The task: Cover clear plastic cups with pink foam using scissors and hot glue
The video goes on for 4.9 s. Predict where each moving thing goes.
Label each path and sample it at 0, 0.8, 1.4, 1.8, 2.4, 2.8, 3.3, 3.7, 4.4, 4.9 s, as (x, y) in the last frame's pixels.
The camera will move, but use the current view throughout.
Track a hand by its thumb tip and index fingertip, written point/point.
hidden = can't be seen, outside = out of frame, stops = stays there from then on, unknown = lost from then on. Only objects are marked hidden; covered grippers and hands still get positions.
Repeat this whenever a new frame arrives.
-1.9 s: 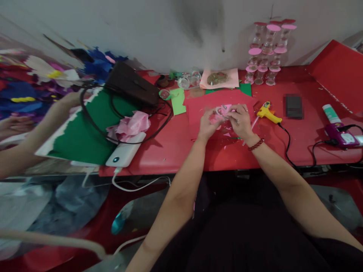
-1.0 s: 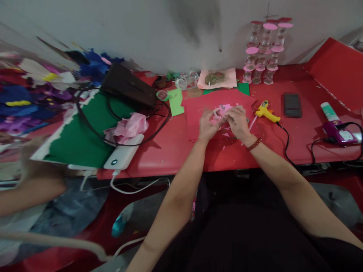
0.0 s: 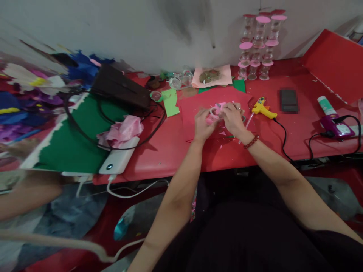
clear plastic cup hourglass with pink foam end: (213, 115) (214, 113) (214, 114) (203, 110) (207, 111) (211, 114) (213, 116) (213, 116) (216, 118) (210, 113)
left hand: (224, 119)/(218, 111) (223, 119)/(217, 110) (222, 120)/(217, 110) (212, 112)/(201, 104) (214, 113)/(208, 107) (216, 116)/(213, 108) (220, 119)/(216, 110) (220, 120)/(216, 110) (223, 122)/(219, 113) (218, 116)/(212, 108)
right hand: (218, 107)/(216, 115) (222, 106)/(222, 112) (235, 98)/(234, 105) (222, 114)/(219, 116) (219, 117)/(217, 118) (218, 114)/(216, 114) (220, 114)/(217, 119) (218, 113)/(218, 117) (225, 104)/(225, 109) (220, 112)/(221, 116)

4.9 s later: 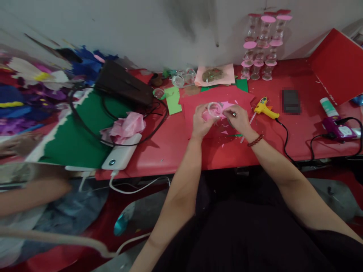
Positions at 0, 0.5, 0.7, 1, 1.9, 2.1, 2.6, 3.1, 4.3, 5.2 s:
clear plastic cup hourglass with pink foam end: (212, 112) (216, 113) (218, 115) (218, 114) (216, 113) (217, 114) (217, 116) (217, 116) (216, 115) (218, 117)
right hand: (222, 111)/(224, 115) (216, 114)/(226, 118) (220, 113)/(227, 118) (224, 112)/(224, 117) (219, 112)/(226, 115) (222, 110)/(228, 119) (223, 111)/(230, 118) (220, 107)/(227, 113) (223, 108)/(224, 114) (229, 106)/(231, 113)

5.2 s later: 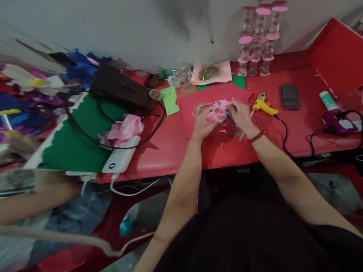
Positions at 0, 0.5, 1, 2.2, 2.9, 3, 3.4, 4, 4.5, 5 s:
right hand: (226, 104)/(228, 111) (218, 109)/(223, 112) (220, 106)/(226, 114) (218, 108)/(226, 113) (221, 111)/(223, 114) (223, 109)/(224, 113) (221, 107)/(222, 110) (225, 107)/(225, 114) (226, 105)/(226, 111) (218, 111)/(222, 112)

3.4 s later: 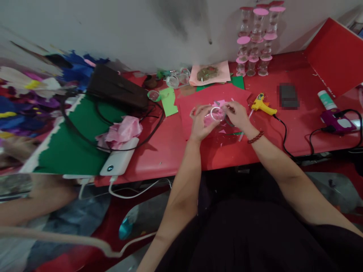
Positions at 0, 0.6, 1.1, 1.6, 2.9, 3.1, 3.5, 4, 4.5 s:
clear plastic cup hourglass with pink foam end: (214, 116) (217, 113) (216, 115) (214, 114) (214, 116) (215, 117) (212, 114) (205, 108) (201, 106)
left hand: (221, 120)/(217, 111) (225, 117)/(220, 106) (223, 118)/(219, 110) (222, 119)/(218, 108) (222, 121)/(218, 109) (223, 121)/(220, 110) (220, 118)/(215, 107) (201, 109)/(205, 97) (195, 106)/(200, 98)

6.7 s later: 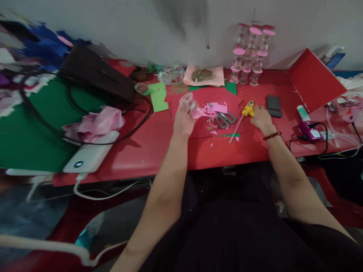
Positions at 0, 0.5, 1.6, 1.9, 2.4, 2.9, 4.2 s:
clear plastic cup hourglass with pink foam end: (192, 106) (189, 104) (200, 111) stops
yellow hot glue gun: (250, 110) (251, 93) (226, 106) (224, 108) (223, 108) (224, 108) (227, 106)
left hand: (182, 98)/(189, 96) (189, 101)/(189, 98) (206, 113)/(200, 108) (206, 113)/(201, 108) (209, 116)/(202, 107) stops
right hand: (254, 118)/(254, 110) (245, 102)/(246, 100) (224, 113)/(222, 118) (220, 113)/(220, 119) (218, 114)/(220, 119) (219, 114)/(220, 119) (219, 112)/(222, 117)

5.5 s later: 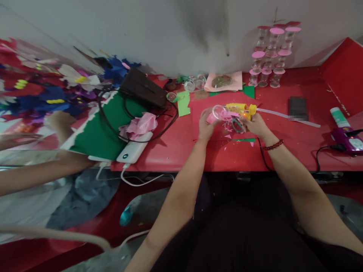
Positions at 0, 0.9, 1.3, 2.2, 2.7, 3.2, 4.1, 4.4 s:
yellow hot glue gun: (242, 110) (242, 110) (242, 110) (241, 111) (240, 112) (239, 113) (237, 115) (237, 116)
left hand: (222, 118)/(216, 110) (219, 118)/(213, 110) (218, 117)/(212, 109) (216, 116)/(210, 108) stops
right hand: (235, 115)/(243, 123) (235, 115)/(244, 124) (235, 115)/(243, 124) (234, 117)/(238, 123) (233, 119)/(237, 124) (232, 121)/(235, 123) (230, 122)/(235, 125) (229, 123)/(233, 125)

